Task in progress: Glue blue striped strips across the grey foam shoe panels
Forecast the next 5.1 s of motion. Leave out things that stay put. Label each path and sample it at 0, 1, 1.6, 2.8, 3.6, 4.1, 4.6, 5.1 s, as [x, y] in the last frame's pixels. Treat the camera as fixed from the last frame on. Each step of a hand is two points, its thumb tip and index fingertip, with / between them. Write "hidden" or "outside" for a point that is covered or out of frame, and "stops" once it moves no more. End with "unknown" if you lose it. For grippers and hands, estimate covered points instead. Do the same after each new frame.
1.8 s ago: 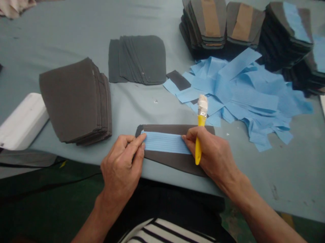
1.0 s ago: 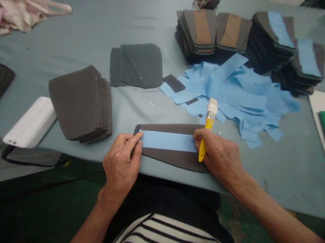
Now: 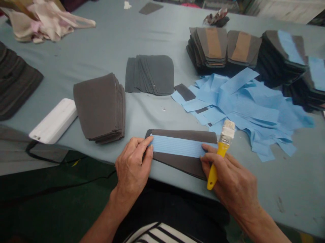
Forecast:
yellow-handled glue brush: [222, 152] [227, 154] [240, 152] hidden [247, 188] [230, 192] [236, 195] [227, 204]
left hand: [149, 145]/[151, 137] [166, 165]/[159, 142] [123, 158]/[138, 148] [154, 182]/[196, 173] [233, 223]/[234, 215] outside/[231, 240] unknown
right hand: [203, 157]/[204, 161] [209, 157]/[210, 161] [213, 157]/[213, 158] unknown

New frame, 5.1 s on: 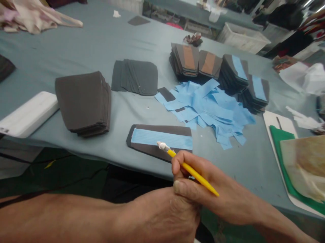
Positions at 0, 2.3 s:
yellow-handled glue brush: [185, 166] [39, 185]
left hand: [182, 210]/[189, 202] [84, 211]/[95, 197]
right hand: [166, 187]/[175, 180] [15, 222]/[21, 213]

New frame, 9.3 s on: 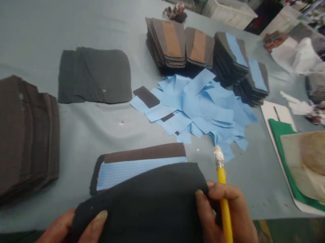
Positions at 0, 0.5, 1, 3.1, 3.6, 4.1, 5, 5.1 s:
yellow-handled glue brush: [223, 194] [227, 178] [210, 165] hidden hidden [88, 144] [58, 128] [52, 126]
dark grey foam shoe panel: [147, 206] [152, 186] [152, 174] [150, 186] [97, 183] stops
right hand: [203, 192]/[208, 200] [200, 175]/[207, 184] [186, 164]/[194, 170] unknown

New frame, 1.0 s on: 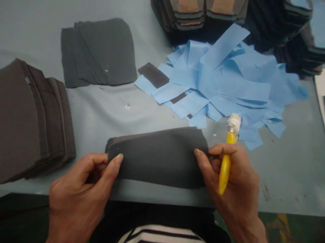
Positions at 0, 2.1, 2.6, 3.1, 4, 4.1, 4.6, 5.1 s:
yellow-handled glue brush: [229, 152] hidden hidden [80, 124] [55, 110] [48, 108] [40, 94] [42, 105]
dark grey foam shoe panel: [160, 159] [157, 170] [105, 165] stops
left hand: [115, 159]/[110, 164] [105, 158]/[104, 163] [75, 191]/[78, 191] outside outside/[9, 137] outside/[9, 137] outside/[8, 136] outside/[10, 137]

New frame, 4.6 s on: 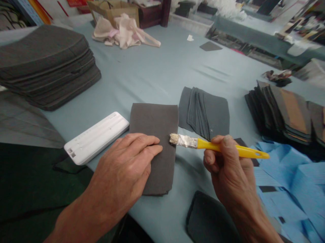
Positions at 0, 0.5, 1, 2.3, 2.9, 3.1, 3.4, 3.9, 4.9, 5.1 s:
yellow-handled glue brush: [217, 146] [216, 155] [224, 186] [224, 166] [230, 186] [224, 184] [225, 164] [215, 136] [212, 108] [211, 103]
left hand: [146, 155]/[163, 150] [147, 156]/[162, 150] [146, 157]/[162, 149] [147, 157]/[162, 149] [146, 156]/[162, 151] [144, 156]/[163, 150] [144, 155]/[163, 150] [143, 156]/[162, 149] [139, 156]/[160, 149] [140, 157]/[160, 150]
right hand: [220, 133]/[210, 142] [218, 142]/[208, 152] [224, 169]/[210, 183] [225, 150]/[211, 163] [231, 166]/[214, 185] [222, 165]/[206, 186] [226, 150]/[208, 167] [222, 120]/[204, 136] [214, 91]/[204, 108] [213, 84]/[203, 104]

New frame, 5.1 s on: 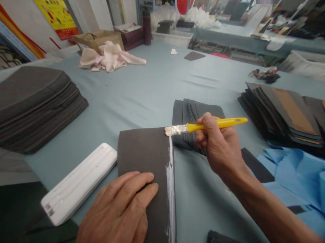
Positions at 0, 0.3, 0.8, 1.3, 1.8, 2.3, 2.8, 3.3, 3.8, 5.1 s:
yellow-handled glue brush: [205, 126] [207, 117] [221, 164] [210, 138] [213, 119] [151, 168] [131, 156] [131, 123] [155, 123] [148, 179]
left hand: [133, 203]/[157, 189] [135, 205]/[157, 190] [137, 204]/[158, 191] [139, 204]/[158, 191] [139, 201]/[159, 190] [162, 223]/[159, 187] [156, 215]/[156, 191] [160, 217]/[157, 191] [158, 220]/[158, 190] [148, 139]/[140, 165]
right hand: [202, 108]/[197, 124] [204, 98]/[199, 115] [230, 148]/[211, 159] [211, 122]/[201, 135] [216, 100]/[204, 118] [128, 152]/[146, 166] [105, 144]/[128, 158] [114, 113]/[125, 132] [127, 102]/[145, 123] [133, 159]/[128, 202]

